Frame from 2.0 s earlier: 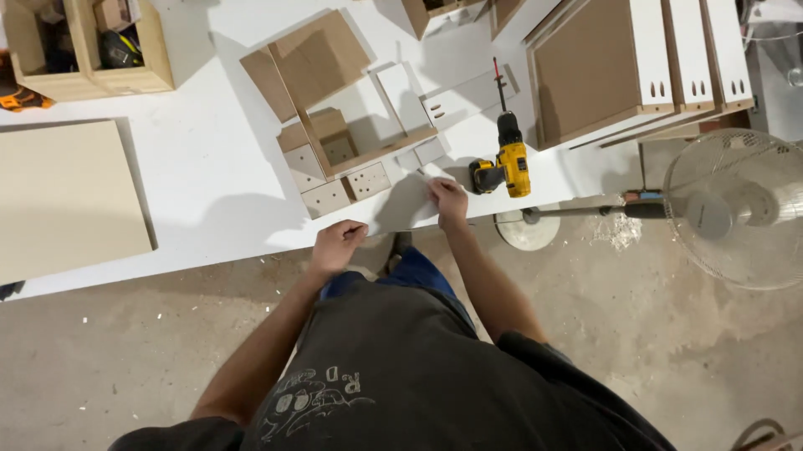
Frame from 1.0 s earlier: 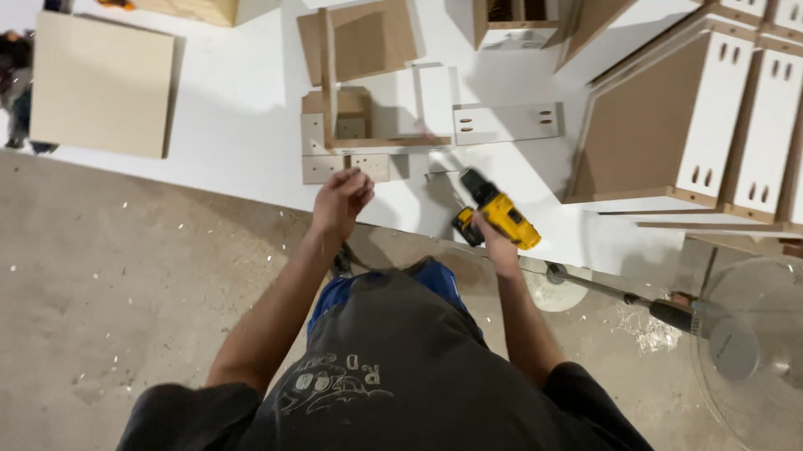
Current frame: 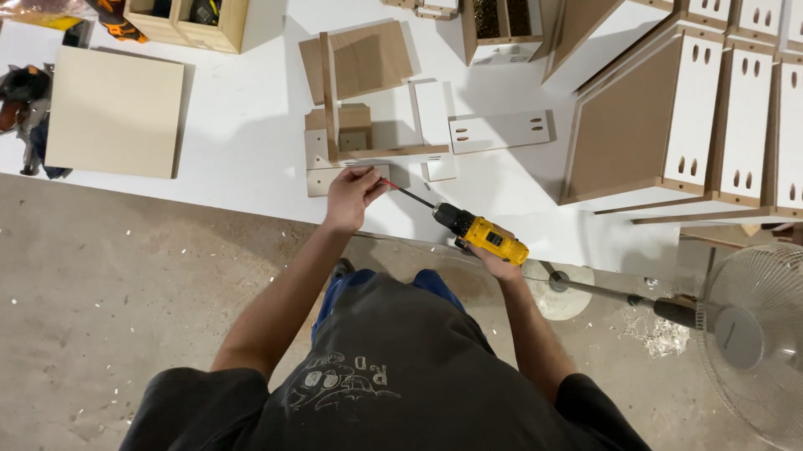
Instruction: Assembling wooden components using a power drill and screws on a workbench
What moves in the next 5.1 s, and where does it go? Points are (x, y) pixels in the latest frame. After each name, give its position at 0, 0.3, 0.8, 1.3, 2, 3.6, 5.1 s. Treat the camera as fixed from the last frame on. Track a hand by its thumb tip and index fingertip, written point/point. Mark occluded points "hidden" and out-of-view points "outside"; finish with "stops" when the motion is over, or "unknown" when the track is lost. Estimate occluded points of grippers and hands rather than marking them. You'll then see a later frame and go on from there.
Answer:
yellow cordless drill: (484, 234) (503, 223) (515, 196) (517, 199) (517, 199) (518, 203) (455, 169)
long wooden side panel: (329, 96) (329, 96) (329, 96) (326, 92) (320, 91) (335, 80) (335, 80)
left hand: (377, 173)/(371, 171) (410, 152)/(402, 144) (341, 116)/(336, 112) (340, 82)/(324, 79) (348, 94)/(331, 59) (375, 153)/(362, 146) (375, 157)/(358, 148)
right hand: (465, 231)/(473, 244) (476, 221)/(488, 233) (499, 193)/(508, 190) (349, 217)/(354, 211) (334, 194)/(332, 184) (504, 201)/(514, 194) (436, 188)/(435, 194)

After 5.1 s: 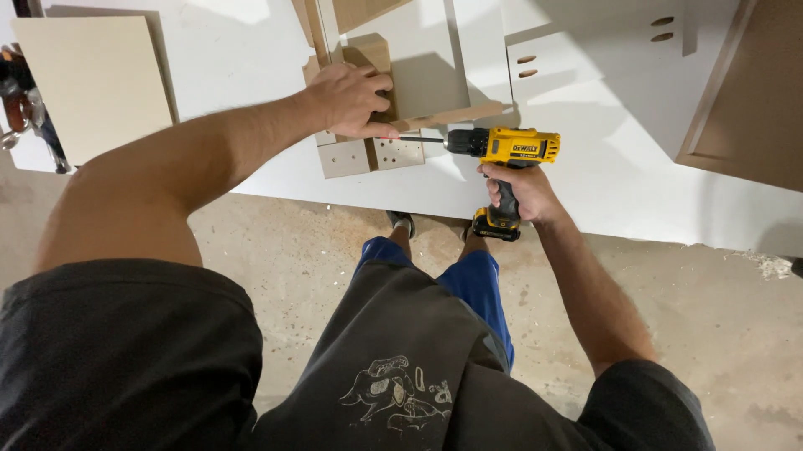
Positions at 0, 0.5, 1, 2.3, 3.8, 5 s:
yellow cordless drill: (509, 148) (508, 146) (507, 148) (500, 140) (497, 139) (569, 237)
left hand: (395, 137)/(375, 114) (395, 137)/(374, 115) (395, 137)/(375, 114) (398, 135)/(373, 114) (394, 137)/(373, 110) (428, 142)/(419, 120)
right hand: (483, 167)/(483, 171) (482, 166)/(482, 170) (482, 168)/(481, 171) (475, 164)/(478, 171) (468, 162)/(473, 169) (546, 217)/(578, 205)

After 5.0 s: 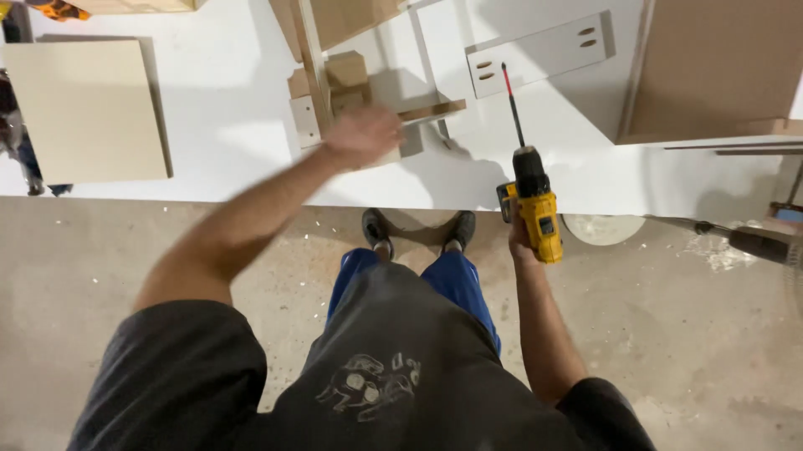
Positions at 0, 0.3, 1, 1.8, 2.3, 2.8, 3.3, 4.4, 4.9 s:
yellow cordless drill: (536, 213) (537, 236) (515, 249) (498, 231) (478, 173) (478, 149) (471, 136) (468, 130) (467, 130)
small screw: (445, 143) (442, 142) (379, 184) (352, 195) (348, 155) (348, 136) hidden hidden hidden
left hand: (406, 141)/(397, 124) (446, 160)/(445, 153) (376, 182)/(374, 173) (354, 183)/(353, 176) (331, 143)/(329, 129) (336, 139)/(326, 130) (337, 139)/(329, 127) stops
right hand: (515, 202)/(540, 190) (508, 226)/(515, 221) (499, 248)/(475, 240) (471, 240)/(481, 259) (454, 189)/(457, 192) (454, 169)/(456, 172) (448, 157)/(451, 160) stops

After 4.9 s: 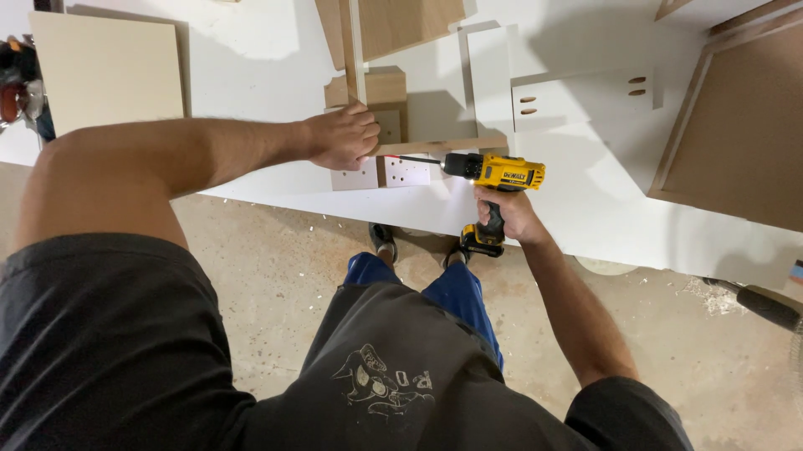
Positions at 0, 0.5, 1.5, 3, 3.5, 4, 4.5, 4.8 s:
yellow cordless drill: (502, 173) (501, 179) (561, 252) (568, 222) stops
long wooden side panel: (353, 53) (353, 53) (353, 53) (353, 53) (353, 53) (347, 46) (340, 34) outside
short wooden panel with pocket holes: (437, 145) (437, 145) (437, 145) (437, 145) (437, 145) (456, 145) (462, 150) (358, 140)
left hand: (362, 157)/(360, 141) (360, 158)/(360, 142) (375, 153)/(374, 135) (373, 149)/(373, 147) (369, 128)/(345, 127) (362, 127)/(356, 128) (365, 121)/(349, 117) (319, 108)/(307, 95)
right hand: (472, 190)/(475, 195) (469, 192)/(472, 196) (560, 197)/(563, 199) (378, 196)/(364, 169) (391, 156)/(393, 144) (377, 158)/(389, 157) (365, 160)/(382, 162) (396, 150)/(397, 138)

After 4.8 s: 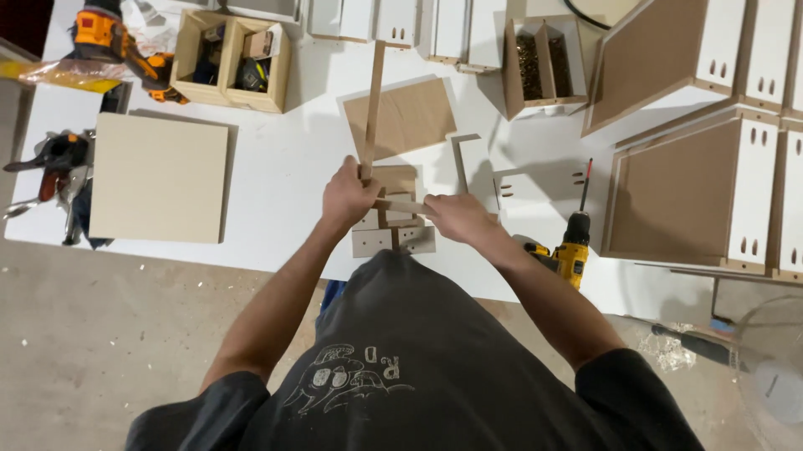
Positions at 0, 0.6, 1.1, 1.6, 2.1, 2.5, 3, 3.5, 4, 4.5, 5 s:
long wooden side panel: (374, 106) (410, 103) (394, 101) (381, 98) (429, 98) (417, 105) (432, 131) (389, 136) (381, 128) (334, 139) (340, 131)
short wooden panel with pocket holes: (408, 207) (415, 209) (422, 208) (417, 209) (416, 188) (402, 191) (410, 212) (384, 219) (385, 210) (368, 218) (367, 218)
wooden corner jig: (391, 217) (391, 217) (391, 217) (391, 217) (394, 217) (394, 221) (392, 226) (392, 226) (406, 221) (416, 222) (418, 220)
thin brown board: (400, 119) (400, 119) (400, 119) (400, 119) (400, 119) (400, 119) (392, 113) (348, 137) stops
left hand: (375, 185)/(364, 175) (378, 176)/(373, 180) (371, 174)/(371, 181) (355, 165)/(354, 174) (382, 219)/(374, 174) (382, 240)/(374, 201) (378, 155)/(380, 131) (359, 214)/(358, 180) (385, 253)/(389, 219) (386, 263)/(384, 246) (335, 175)/(322, 169)
right hand: (433, 215)/(431, 207) (430, 222)/(434, 220) (442, 225)/(450, 217) (444, 233)/(456, 222) (436, 218)/(449, 215) (422, 220)/(436, 219) (433, 244)/(441, 238) (411, 242)/(421, 241) (409, 233)/(417, 227) (387, 230)/(388, 220) (384, 227)/(387, 222)

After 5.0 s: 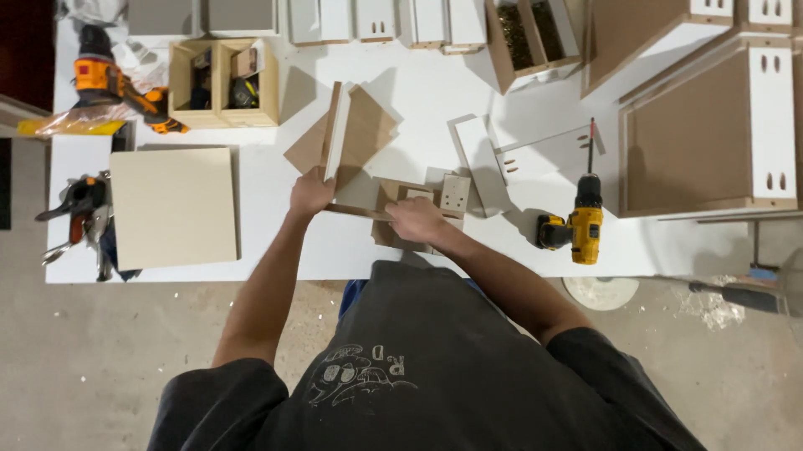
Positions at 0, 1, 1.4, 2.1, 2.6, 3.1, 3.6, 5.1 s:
narrow white panel: (483, 165) (483, 165) (483, 165) (481, 145) (470, 142) (456, 134) (435, 115) (435, 115)
white grooved panel: (429, 20) (429, 20) (429, 20) (429, 20) (429, 20) (429, 20) outside (470, 154)
left hand: (336, 179)/(323, 175) (333, 176)/(321, 165) (426, 235)/(427, 211) (420, 222)/(415, 219) (415, 219)/(416, 216) (425, 226)/(423, 216) (383, 213)/(377, 202) (440, 231)/(450, 199)
right hand: (390, 222)/(393, 217) (460, 228)/(470, 210) (436, 252)/(438, 209) (477, 177)/(485, 157) (458, 152)/(460, 139) (408, 118)/(412, 103) (410, 48)/(420, 16) (466, 163)/(475, 157)

